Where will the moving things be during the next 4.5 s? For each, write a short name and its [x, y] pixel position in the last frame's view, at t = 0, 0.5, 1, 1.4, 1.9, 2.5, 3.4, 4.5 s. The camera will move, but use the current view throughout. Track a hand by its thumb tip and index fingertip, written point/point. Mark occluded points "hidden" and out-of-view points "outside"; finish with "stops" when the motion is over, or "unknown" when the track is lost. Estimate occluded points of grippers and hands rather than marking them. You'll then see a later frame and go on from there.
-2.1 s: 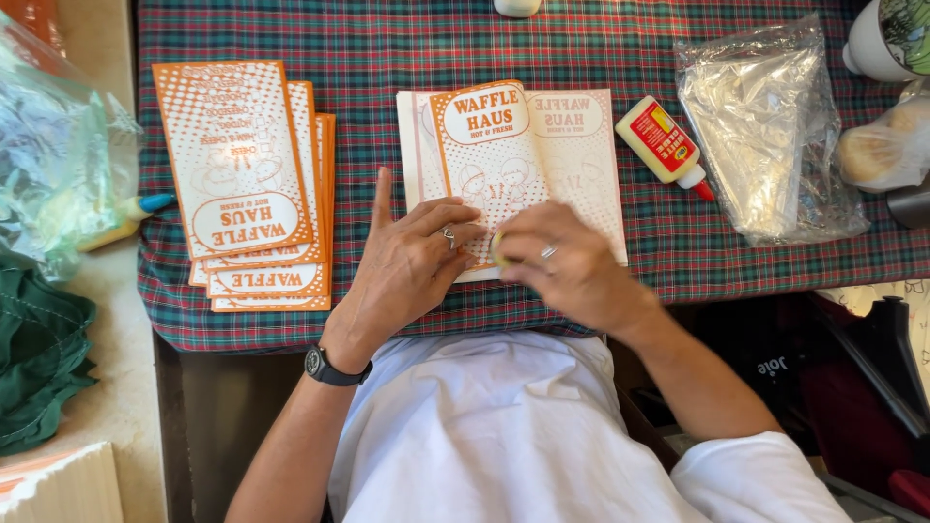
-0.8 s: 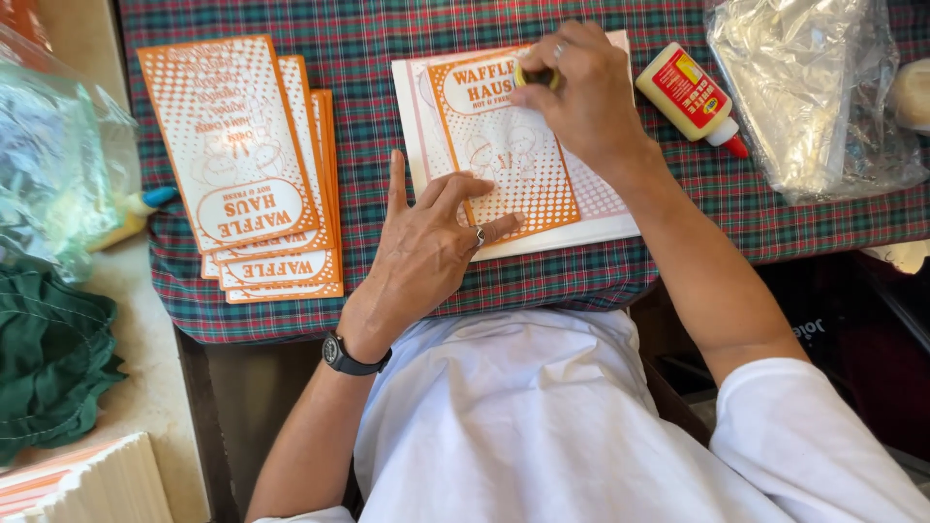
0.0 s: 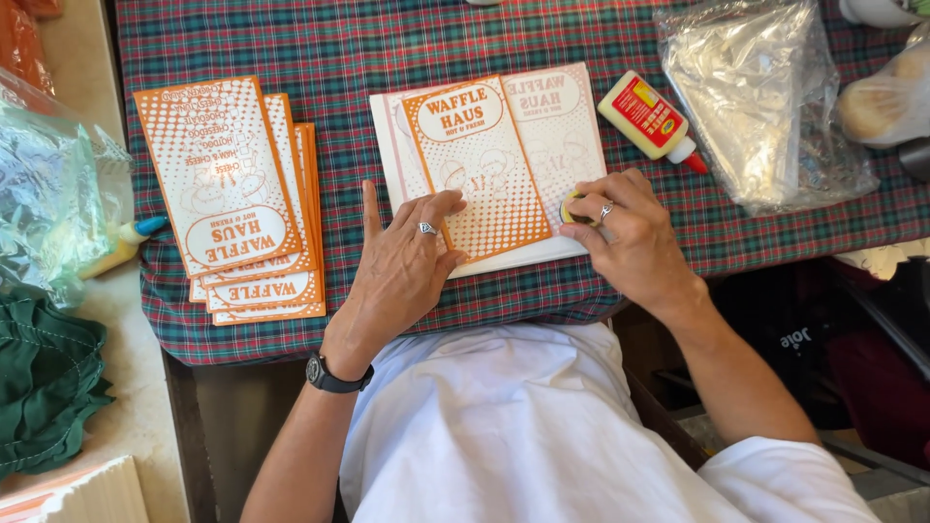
folded orange Waffle Haus paper bag: [478, 170] [476, 171] [453, 247] [222, 181] [243, 202] stops
small round yellow cap: [578, 209] [618, 192] [635, 179] [642, 181] [640, 183] [643, 176] stops
left hand: [462, 253]/[458, 199] [456, 246]/[470, 234] [457, 309]/[474, 310] [105, 99]/[89, 81] [329, 180]/[190, 125] [446, 278]/[379, 193] [446, 273]/[394, 196] [450, 266]/[423, 247]
right hand: [560, 225]/[568, 209] [604, 201]/[614, 188] [621, 185]/[631, 169] [626, 185]/[635, 169] [613, 173]/[614, 149] [467, 119]/[483, 87] [596, 252]/[609, 241] [600, 245]/[605, 223]

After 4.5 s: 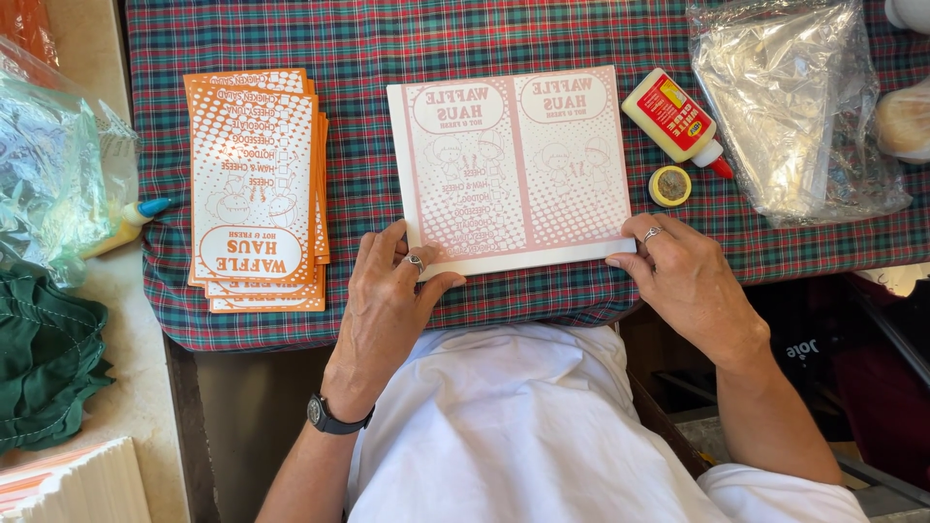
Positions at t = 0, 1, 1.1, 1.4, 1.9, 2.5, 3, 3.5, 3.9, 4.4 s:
left hand: [459, 270]/[432, 249] [455, 273]/[436, 251] [455, 268]/[436, 250] [452, 264]/[433, 249] [445, 262]/[432, 249] [455, 272]/[434, 249] [447, 265]/[432, 247] [459, 271]/[434, 252] [437, 252]/[428, 249] [450, 272]/[431, 253]
right hand: [616, 255]/[622, 232] [574, 262]/[588, 239] [537, 271]/[535, 252] [533, 259]/[529, 251] [535, 257]/[531, 248] [537, 250]/[531, 250] [534, 246]/[530, 249] [534, 248]/[530, 246] [524, 258]/[524, 249] [525, 251]/[527, 252]

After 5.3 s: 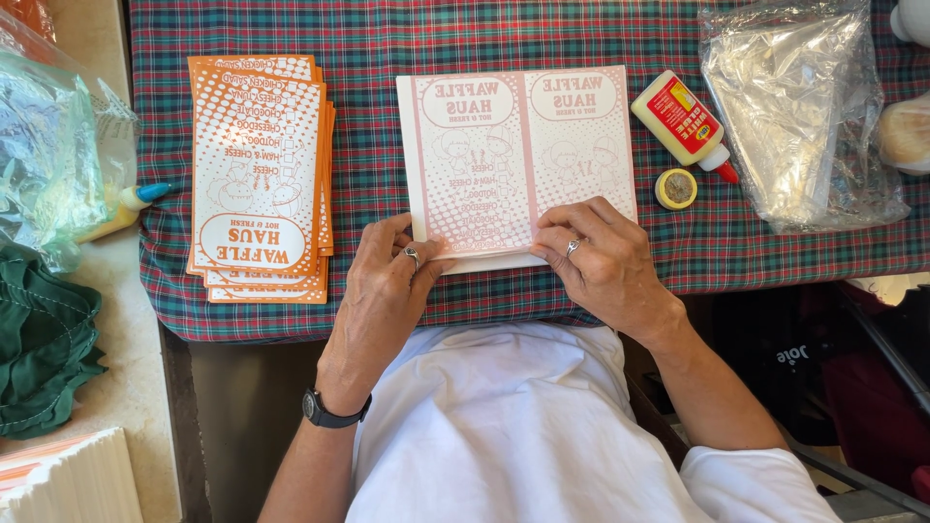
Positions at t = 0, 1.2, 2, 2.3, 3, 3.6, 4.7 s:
left hand: [445, 257]/[436, 241] [438, 261]/[425, 257] [430, 243]/[426, 250] [430, 241]/[424, 252] [430, 242]/[422, 257] [457, 280]/[468, 252] [518, 334]/[534, 239]
right hand: [534, 240]/[532, 241] [527, 244]/[529, 247] [530, 236]/[526, 236] [529, 236]/[526, 234] [532, 238]/[526, 233] [539, 239]/[534, 236] [580, 237]/[584, 236]

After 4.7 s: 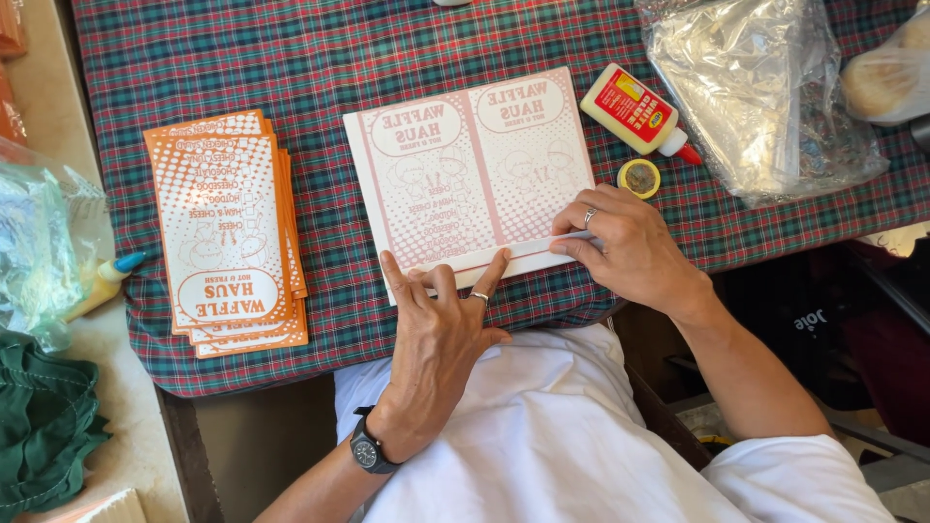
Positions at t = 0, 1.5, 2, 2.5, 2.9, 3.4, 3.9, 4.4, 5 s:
small round yellow cap: [638, 179] [576, 222] [551, 248] [563, 234] [498, 260] [468, 268] [437, 267] [434, 277] [358, 293]
pale printed Waffle Haus paper sheet: [474, 183] [470, 178] [469, 182] [468, 180] [466, 185] [459, 186] [457, 191] [468, 189] [477, 189]
left hand: [508, 342]/[507, 248] [509, 327]/[505, 242] [505, 328]/[502, 242] [501, 324]/[458, 261] [500, 318]/[454, 262] [501, 317]/[444, 255] [503, 320]/[441, 258] [470, 282]/[444, 269] [379, 299]/[358, 285]
right hand: [553, 239]/[557, 238] [560, 242]/[568, 207] [543, 263]/[538, 242] [558, 251]/[548, 231] [499, 278]/[481, 260] [468, 287]/[460, 230] [469, 291]/[468, 255] [481, 297]/[480, 263] [491, 281]/[486, 260]

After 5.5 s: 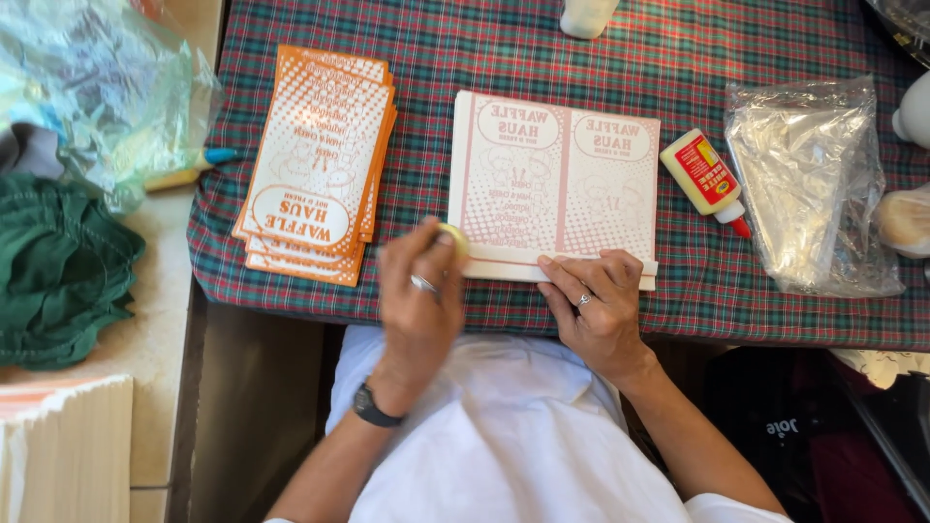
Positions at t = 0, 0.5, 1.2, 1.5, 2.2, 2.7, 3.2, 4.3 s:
small round yellow cap: [449, 243] [424, 231] [409, 233] stops
pale printed Waffle Haus paper sheet: [554, 190] [558, 189] [560, 194] [556, 196] [532, 166] [537, 163] [526, 168] [525, 173]
left hand: [460, 251]/[454, 237] [435, 242]/[434, 226] [464, 252]/[452, 270] [491, 264]/[479, 262] [521, 256]/[524, 265] [559, 273]/[538, 256] [577, 269]/[568, 265] [578, 257]/[558, 264]
right hand: [540, 280]/[542, 259] [545, 279]/[544, 259] [539, 279]/[545, 265] [529, 257]/[534, 264] [611, 236]/[600, 237] [609, 260]/[604, 264] [605, 261]/[601, 266] [609, 261]/[609, 265]

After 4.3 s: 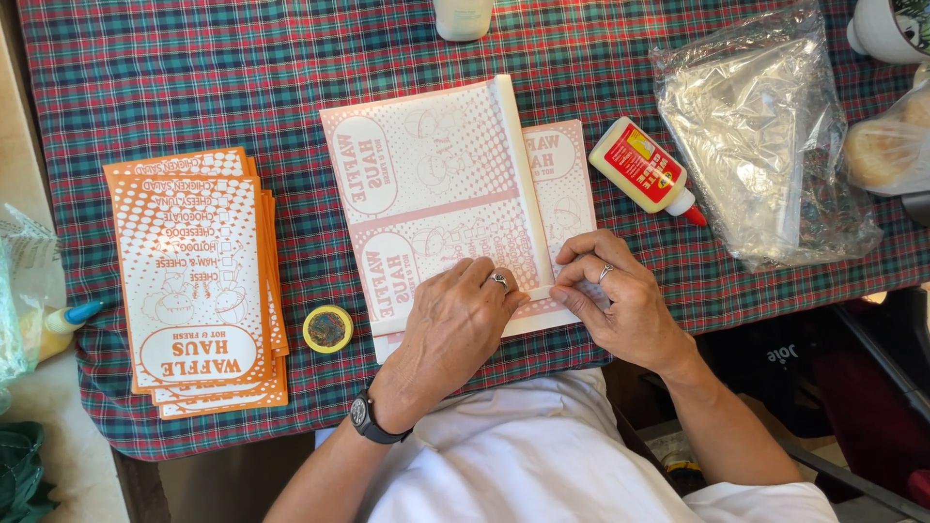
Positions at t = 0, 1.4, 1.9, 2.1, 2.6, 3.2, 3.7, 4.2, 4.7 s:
pale printed Waffle Haus paper sheet: [440, 208] [446, 203] [450, 199] [450, 201] [450, 201] [449, 202] [451, 201] [449, 201] [459, 197]
left hand: [519, 288]/[502, 296] [488, 311]/[464, 298] [426, 312]/[402, 325] [421, 305]/[401, 320] [407, 310]/[391, 330] [400, 311]/[394, 329] [401, 312]/[389, 331] [418, 333]/[432, 312] [414, 334]/[406, 307]
right hand: [554, 283]/[554, 288] [520, 351]/[511, 310] [516, 346]/[506, 307] [517, 346]/[505, 305] [518, 340]/[504, 305] [518, 337]/[502, 303] [517, 336]/[503, 304] [515, 336]/[502, 300] [507, 340]/[498, 305]

